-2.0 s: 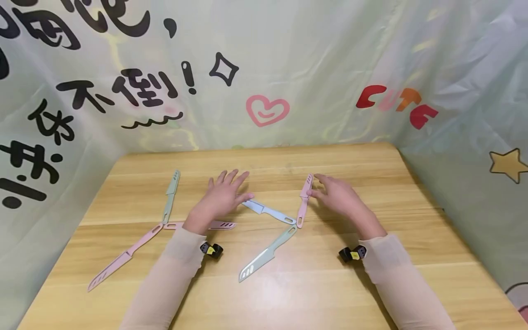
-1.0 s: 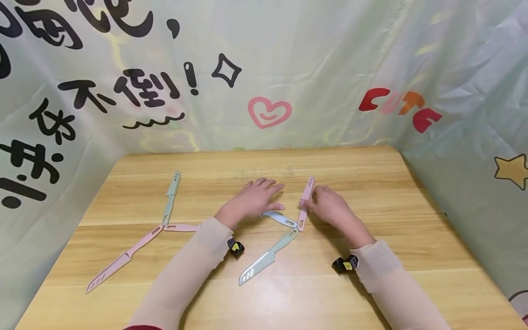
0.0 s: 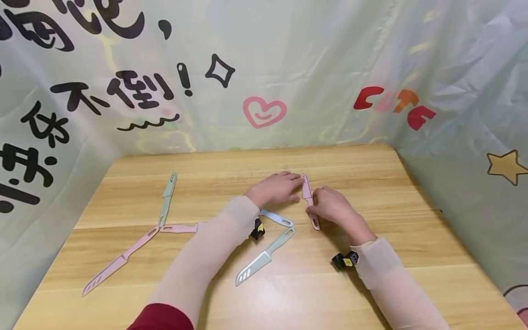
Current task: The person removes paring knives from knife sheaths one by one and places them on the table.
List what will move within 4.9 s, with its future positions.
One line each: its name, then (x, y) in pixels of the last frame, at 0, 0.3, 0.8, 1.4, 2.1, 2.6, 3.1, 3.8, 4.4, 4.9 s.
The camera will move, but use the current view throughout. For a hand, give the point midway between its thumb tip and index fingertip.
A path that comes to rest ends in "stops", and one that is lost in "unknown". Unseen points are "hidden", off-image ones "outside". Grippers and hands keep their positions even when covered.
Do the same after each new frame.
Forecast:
pink paring knife: (310, 201) (311, 201) (319, 197) (322, 192) (321, 192) (323, 192) (319, 191) (312, 191) (290, 196) (281, 195)
pink knife sheath: (307, 186) (308, 189) (311, 189) (312, 187) (312, 189) (312, 190) (310, 189) (302, 192) (281, 195) (269, 195)
left hand: (307, 189) (311, 188) (313, 190) (313, 188) (313, 189) (315, 191) (317, 193) (308, 193) (292, 196) (279, 195)
right hand: (315, 206) (318, 209) (327, 202) (336, 199) (338, 197) (338, 196) (334, 193) (321, 192) (301, 196) (294, 197)

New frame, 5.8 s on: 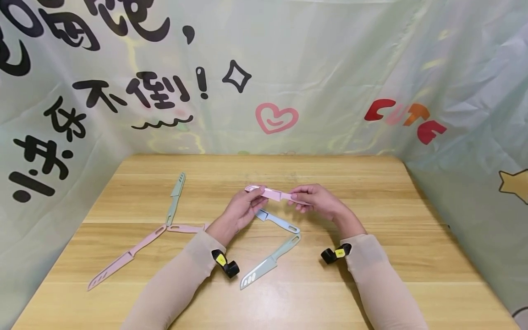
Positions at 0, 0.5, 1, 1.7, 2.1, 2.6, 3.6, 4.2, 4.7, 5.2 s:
right hand: (295, 197) (287, 202) (286, 202) (284, 204) (284, 207) (285, 209) (287, 209) (289, 209) (292, 209) (294, 209)

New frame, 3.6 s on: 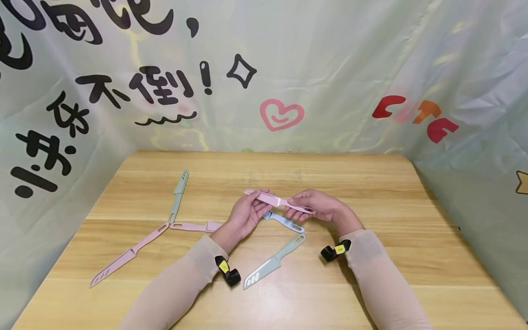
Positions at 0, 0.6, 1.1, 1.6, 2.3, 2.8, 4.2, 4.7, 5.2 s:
pink paring knife: (282, 202) (284, 203) (287, 202) (289, 202) (291, 202) (294, 203) (297, 201) stops
right hand: (292, 208) (294, 208) (297, 209) (299, 208) (302, 208) (304, 207) (309, 204) stops

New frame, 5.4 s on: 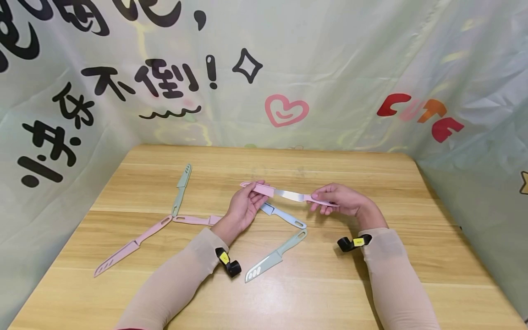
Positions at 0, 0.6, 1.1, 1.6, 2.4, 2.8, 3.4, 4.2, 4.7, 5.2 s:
pink paring knife: (305, 198) (307, 197) (309, 196) (310, 194) (314, 183) (315, 180) (319, 177) (319, 174) (331, 179) (343, 179)
pink knife sheath: (260, 189) (259, 188) (256, 186) (257, 187) (261, 188) (262, 189) (264, 192) (270, 193) (286, 193) (299, 192)
left hand: (262, 182) (261, 182) (259, 180) (259, 180) (263, 182) (265, 183) (268, 185) (277, 187) (294, 188) (308, 188)
right hand: (316, 201) (317, 201) (319, 200) (320, 198) (323, 188) (324, 184) (325, 181) (327, 180) (337, 182) (348, 182)

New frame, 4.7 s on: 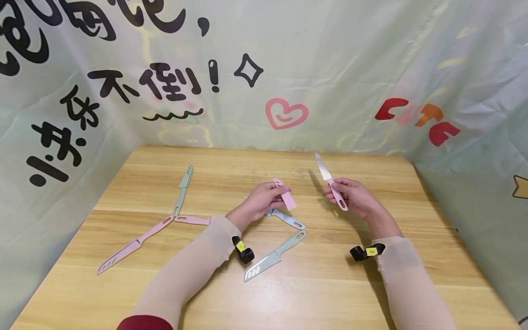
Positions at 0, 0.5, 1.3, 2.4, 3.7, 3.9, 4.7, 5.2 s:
pink paring knife: (330, 181) (340, 184) (343, 188) (356, 192) (349, 198) (353, 198) stops
pink knife sheath: (285, 194) (298, 193) (317, 195) (336, 200) (344, 208) (345, 208) (348, 208) (349, 211)
left hand: (293, 190) (307, 189) (327, 193) (347, 198) (351, 207) stops
right hand: (335, 184) (346, 184) (355, 186) (363, 192) (362, 202) stops

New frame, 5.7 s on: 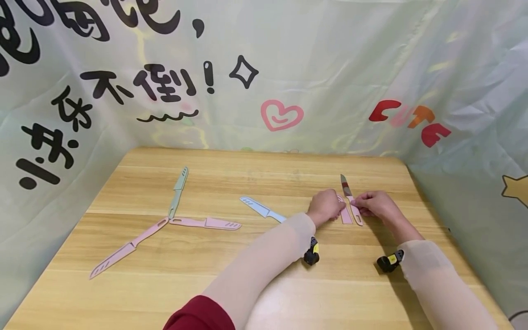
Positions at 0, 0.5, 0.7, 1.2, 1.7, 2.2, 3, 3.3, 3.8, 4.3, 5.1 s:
blue paring knife with sheath: (271, 214) (271, 214) (271, 214) (271, 214) (271, 214) (271, 214) (271, 214) (271, 214) (271, 214) (261, 223) (262, 225)
left hand: (347, 209) (342, 203) (340, 202) (335, 202) (323, 199) (311, 202) (285, 207) (277, 208) (271, 209) (267, 211) (266, 214)
right hand: (358, 203) (361, 201) (361, 199) (355, 194) (345, 190) (333, 195) (315, 207) (308, 209) (296, 215) (287, 217) (284, 219)

